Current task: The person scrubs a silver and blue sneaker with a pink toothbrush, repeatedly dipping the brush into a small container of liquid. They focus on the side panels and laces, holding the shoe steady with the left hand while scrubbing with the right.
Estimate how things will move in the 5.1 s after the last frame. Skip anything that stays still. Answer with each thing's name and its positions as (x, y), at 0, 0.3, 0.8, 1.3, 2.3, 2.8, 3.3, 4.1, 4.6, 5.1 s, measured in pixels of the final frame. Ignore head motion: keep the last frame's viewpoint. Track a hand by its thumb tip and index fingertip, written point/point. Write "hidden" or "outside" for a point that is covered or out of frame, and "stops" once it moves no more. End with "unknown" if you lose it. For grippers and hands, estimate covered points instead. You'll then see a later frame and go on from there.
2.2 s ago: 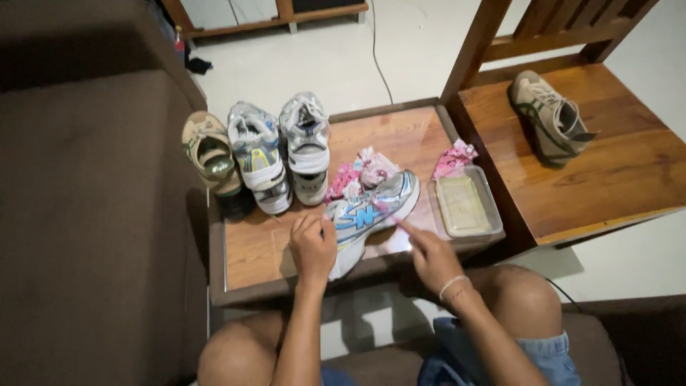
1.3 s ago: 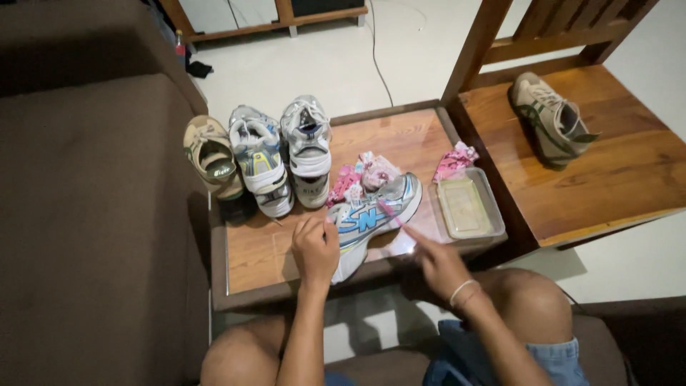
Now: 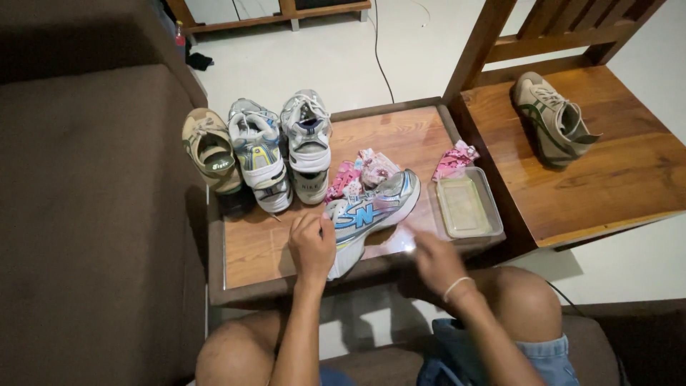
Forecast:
pink toothbrush: (403, 222) (404, 215) (399, 223) (391, 225) (375, 241) (368, 239) (360, 262) (360, 242) (377, 230) (388, 217)
left hand: (324, 215)/(329, 229) (324, 215)/(328, 230) (322, 213)/(327, 228) (321, 213)/(325, 227) (308, 213)/(324, 223) (304, 213)/(321, 222) (303, 214)/(321, 223) (302, 215)/(320, 221) (305, 215)/(322, 222) (312, 216)/(326, 227)
right hand: (415, 248)/(403, 237) (416, 240)/(402, 221) (417, 250)/(407, 241) (400, 250)/(390, 241) (393, 263)/(380, 255) (394, 258)/(376, 243) (381, 276)/(362, 265) (386, 261)/(367, 243) (399, 253)/(387, 244) (408, 247)/(396, 233)

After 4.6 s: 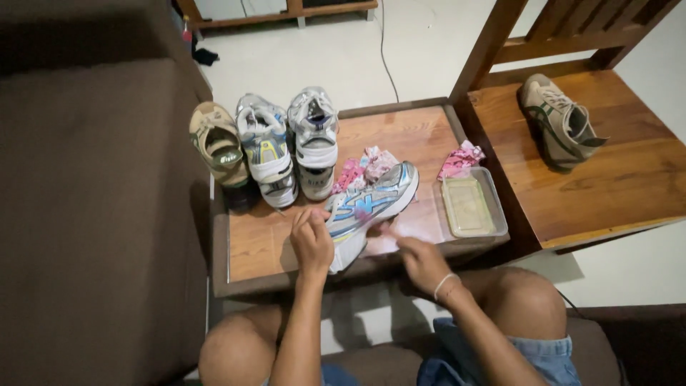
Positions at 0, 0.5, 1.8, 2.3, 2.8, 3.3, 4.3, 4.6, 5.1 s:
pink toothbrush: (383, 228) (394, 216) (393, 222) (403, 208) (380, 229) (392, 225) (379, 241) (473, 198) (476, 213)
left hand: (312, 210)/(329, 218) (319, 212)/(333, 223) (325, 212)/(330, 232) stops
right hand: (404, 252)/(392, 243) (413, 246)/(402, 231) (412, 248)/(396, 227) (416, 238)/(405, 214) (395, 252)/(383, 240) (406, 251)/(395, 238) (405, 267)/(388, 248) (474, 229)/(474, 200) (479, 242)/(478, 218)

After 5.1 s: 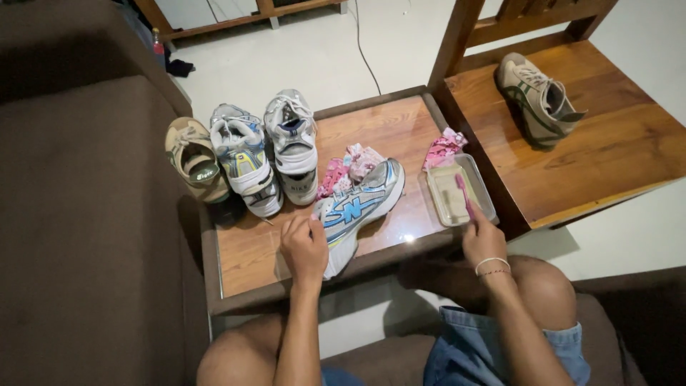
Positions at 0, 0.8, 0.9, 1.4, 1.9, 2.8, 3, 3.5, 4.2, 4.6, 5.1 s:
pink toothbrush: (466, 197) (398, 204) (395, 208) (385, 217) (380, 218) (378, 218) (379, 221) (383, 218) (382, 223) (402, 201) (387, 225)
right hand: (472, 227)/(469, 203) (413, 230)/(398, 215) (409, 233)/(396, 221) (404, 242)/(390, 224) (397, 241)/(380, 219) (395, 243)/(381, 221) (397, 241)/(381, 224) (405, 243)/(386, 221) (403, 243)/(384, 224) (420, 229)/(407, 209) (410, 246)/(392, 230)

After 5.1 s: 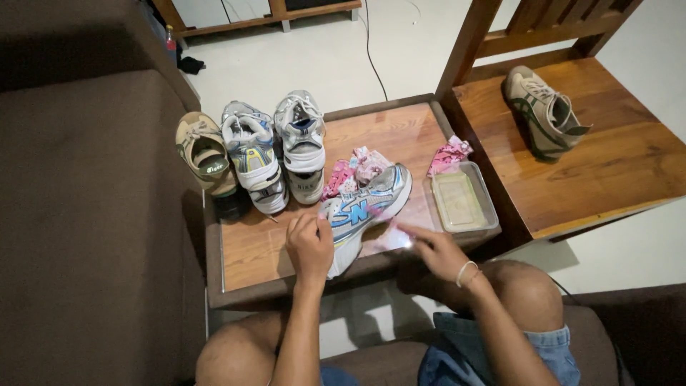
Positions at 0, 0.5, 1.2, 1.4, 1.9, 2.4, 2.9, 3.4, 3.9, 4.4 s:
pink toothbrush: (392, 222) (395, 215) (388, 213) (392, 213) (464, 200) (379, 226) (409, 201) (370, 233) (409, 199) (382, 229)
right hand: (414, 244)/(398, 227) (408, 239)/(395, 218) (403, 237)/(392, 215) (407, 234)/(395, 210) (467, 225)/(467, 203) (395, 250)/(382, 232) (421, 226)/(411, 206) (392, 256)/(373, 238) (423, 227)/(413, 205) (397, 245)/(382, 228)

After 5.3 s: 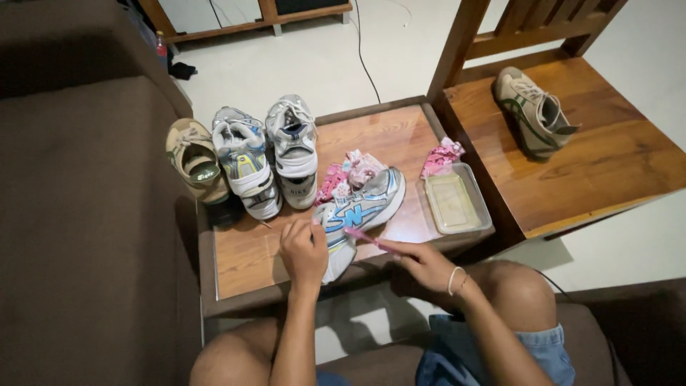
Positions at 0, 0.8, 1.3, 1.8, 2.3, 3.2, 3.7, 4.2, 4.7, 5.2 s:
pink toothbrush: (371, 240) (459, 201) (399, 203) (367, 229) (382, 216) (384, 219) (371, 229) (391, 215) (373, 241) (382, 222)
right hand: (398, 257)/(377, 241) (463, 233)/(460, 204) (414, 232)/(403, 208) (393, 254)/(373, 231) (404, 242)/(387, 217) (402, 244)/(386, 224) (387, 251)/(370, 235) (405, 237)/(393, 218) (393, 260)/(376, 245) (399, 246)/(384, 226)

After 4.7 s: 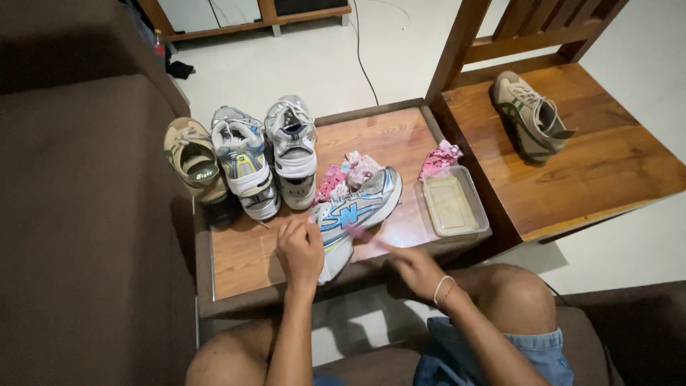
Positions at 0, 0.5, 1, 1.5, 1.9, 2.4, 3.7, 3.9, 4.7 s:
pink toothbrush: (373, 241) (381, 223) (353, 241) (357, 229) (375, 219) (385, 224) (356, 257) (344, 272) (351, 248)
left hand: (310, 220)/(314, 236) (307, 219)/(312, 235) (308, 219)/(313, 235) (298, 223)/(314, 229) (302, 222)/(315, 229) (306, 219)/(312, 233) (288, 222)/(311, 227) stops
right hand: (393, 260)/(376, 245) (398, 246)/(384, 226) (373, 258)/(355, 242) (374, 250)/(360, 228) (392, 246)/(378, 222) (408, 249)/(393, 233) (382, 270)/(366, 259) (371, 282)/(346, 269) (372, 264)/(361, 259)

